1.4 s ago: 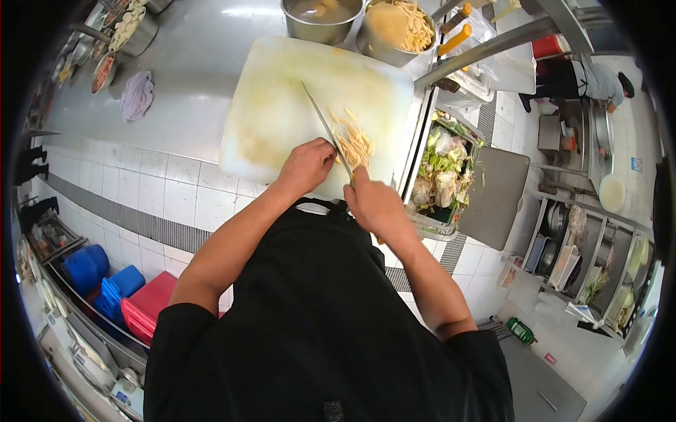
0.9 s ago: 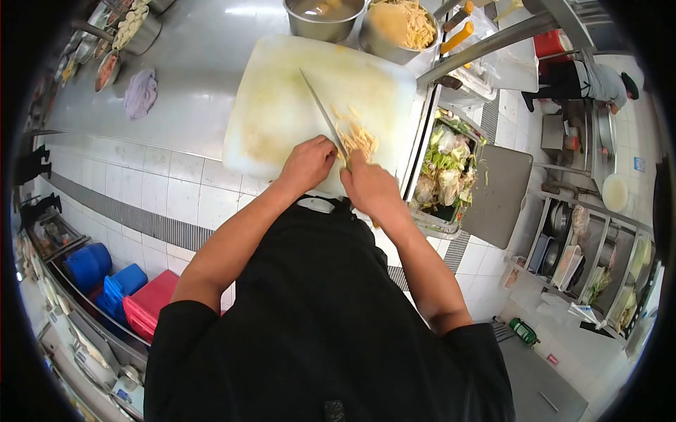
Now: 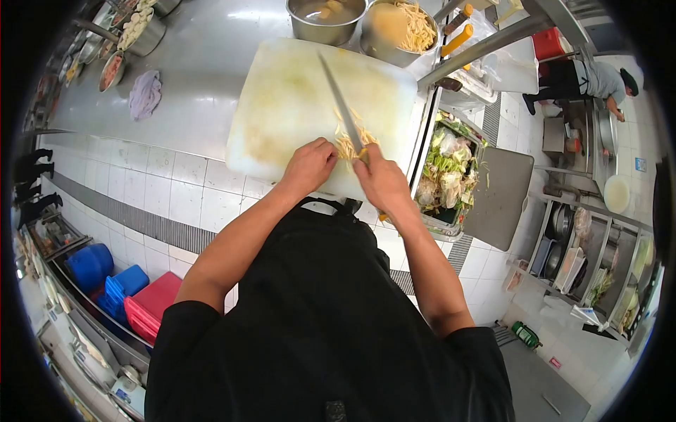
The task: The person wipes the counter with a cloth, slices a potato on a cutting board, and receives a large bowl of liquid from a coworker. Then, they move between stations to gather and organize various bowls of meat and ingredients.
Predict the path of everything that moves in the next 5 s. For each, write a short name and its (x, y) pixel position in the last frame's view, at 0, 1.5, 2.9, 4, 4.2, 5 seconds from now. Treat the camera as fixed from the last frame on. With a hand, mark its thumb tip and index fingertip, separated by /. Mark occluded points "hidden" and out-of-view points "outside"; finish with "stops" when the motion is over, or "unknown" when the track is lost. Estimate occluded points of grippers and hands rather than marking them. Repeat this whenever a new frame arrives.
yellow-handled chef's knife: (350, 127) (401, 182) (402, 67) (440, 128) (428, 159) (412, 171)
bunch of julienned potato strips: (354, 141) (368, 152) (407, 20) hidden hidden hidden
left hand: (335, 153)/(333, 152) (364, 148)/(365, 130) (418, 18)/(414, 11) (431, 22)/(425, 2) (429, 38)/(429, 18) outside
right hand: (358, 159)/(369, 155) (400, 227)/(411, 209) (394, 86)/(394, 90) (450, 145)/(433, 154) (435, 188)/(419, 190) (414, 197)/(413, 194)

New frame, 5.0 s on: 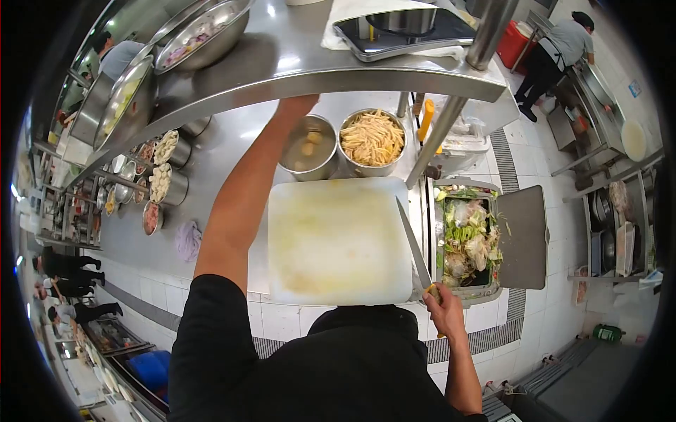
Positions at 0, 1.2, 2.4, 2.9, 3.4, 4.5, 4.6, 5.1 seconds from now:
yellow-handled chef's knife: (420, 268) (415, 278) (406, 282) (410, 307) (376, 262) (393, 287) (404, 300) (373, 264)
peeled potato piece: hidden (361, 255) (372, 267) stops
left hand: (320, 83)/(320, 83) (365, 258)/(363, 238) (372, 270)/(371, 258) stops
right hand: (426, 291)/(428, 285) (416, 309)/(429, 294) (415, 307)/(423, 299) (422, 333)/(433, 325) (388, 285)/(395, 280) (406, 309)/(416, 303) (416, 321)/(425, 315) (389, 287)/(397, 280)

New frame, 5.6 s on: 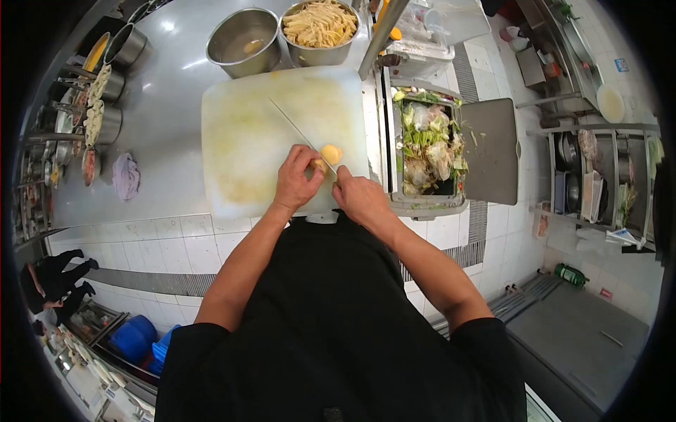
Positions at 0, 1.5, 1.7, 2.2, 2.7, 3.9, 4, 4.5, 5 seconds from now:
yellow-handled chef's knife: (319, 155) (343, 182) (336, 178) (348, 191) (327, 168) (319, 160) (320, 161) (332, 177) (335, 177)
right hand: (335, 183)/(345, 176) (361, 213)/(372, 204) (352, 206)/(362, 199) (368, 224)/(378, 217) (347, 198)/(356, 192) (336, 185)/(345, 179) (340, 188)/(348, 182) (351, 208)/(362, 201) (355, 209)/(366, 201)

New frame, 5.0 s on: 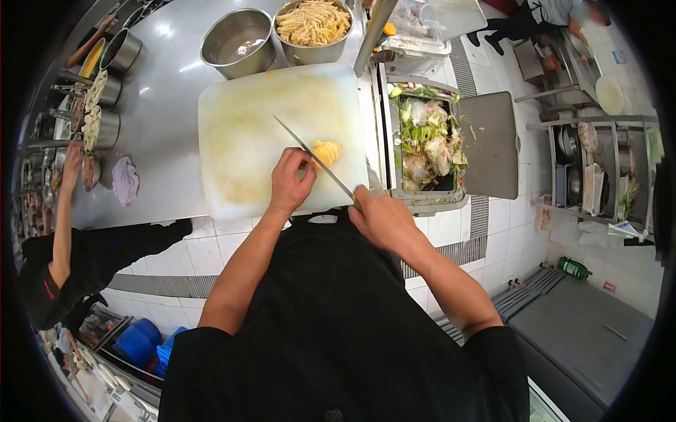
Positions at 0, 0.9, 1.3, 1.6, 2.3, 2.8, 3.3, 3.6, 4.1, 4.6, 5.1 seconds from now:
yellow-handled chef's knife: (332, 175) (333, 178) (323, 166) (314, 154) (327, 172) (311, 156) (405, 171) (400, 147) (415, 119) stops
left hand: (312, 162)/(309, 156) (311, 162)/(308, 156) (311, 162)/(309, 156) (311, 162)/(309, 156) (309, 160)/(307, 156) (310, 160)/(307, 155) (317, 162)/(314, 148) (317, 160)/(308, 139) (305, 153)/(300, 134) (479, 219)/(485, 201) (529, 254)/(530, 247)
right hand: (353, 206)/(364, 198) (357, 207)/(366, 200) (343, 196)/(353, 190) (334, 182)/(343, 177) (347, 200)/(358, 195) (329, 183)/(339, 178) (404, 200)/(411, 198) (394, 168)/(400, 166) (409, 294)/(407, 295) (417, 319)/(414, 317) (487, 313)/(484, 310)

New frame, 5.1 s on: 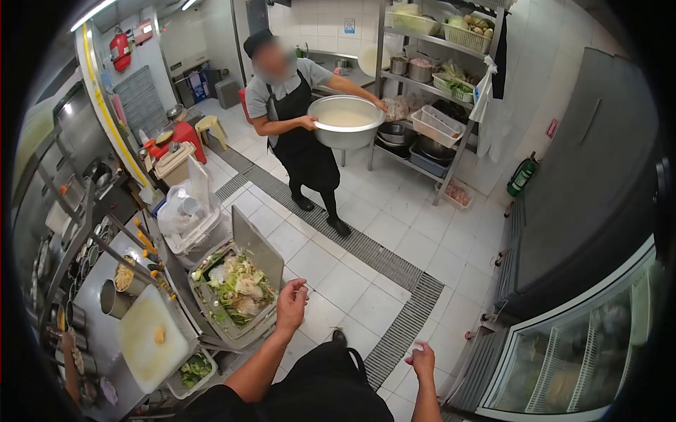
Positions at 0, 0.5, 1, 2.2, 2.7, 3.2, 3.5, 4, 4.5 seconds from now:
large metal rice cooker bowl: (344, 120) (344, 120) (384, 151) outside hidden hidden hidden hidden hidden
left hand: (305, 285)/(305, 279) (353, 204)/(355, 206) (334, 221)/(330, 220) outside unknown
right hand: (414, 345)/(412, 345) (452, 274)/(448, 276) (404, 159)/(398, 166) (288, 310)/(280, 311) outside unknown

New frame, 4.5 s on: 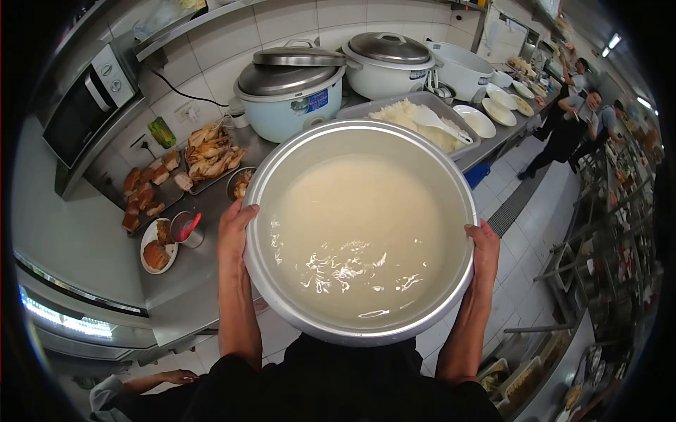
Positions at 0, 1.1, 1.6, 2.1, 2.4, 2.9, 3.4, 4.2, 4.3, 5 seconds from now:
large metal rice cooker bowl: (359, 232) (506, 119) (509, 80) (507, 56) (491, 45) (468, 51) (464, 60) stops
left hand: (253, 203)/(256, 194) (438, 103)/(425, 102) (465, 61)/(453, 63) (472, 34)/(469, 37) (466, 26)/(462, 30) (440, 39)/(437, 41) (438, 52)/(434, 56) (474, 74)/(479, 83) (479, 89)/(485, 96) (518, 146)/(518, 151)
right hand: (468, 224)/(465, 214) (528, 121)/(522, 119) (529, 86)/(524, 85) (516, 51)/(513, 52) (502, 42)/(499, 43) (484, 51)/(482, 52) (480, 57)/(480, 61) (502, 95)/(502, 97) (504, 101)/(503, 103) (528, 127)/(525, 129)

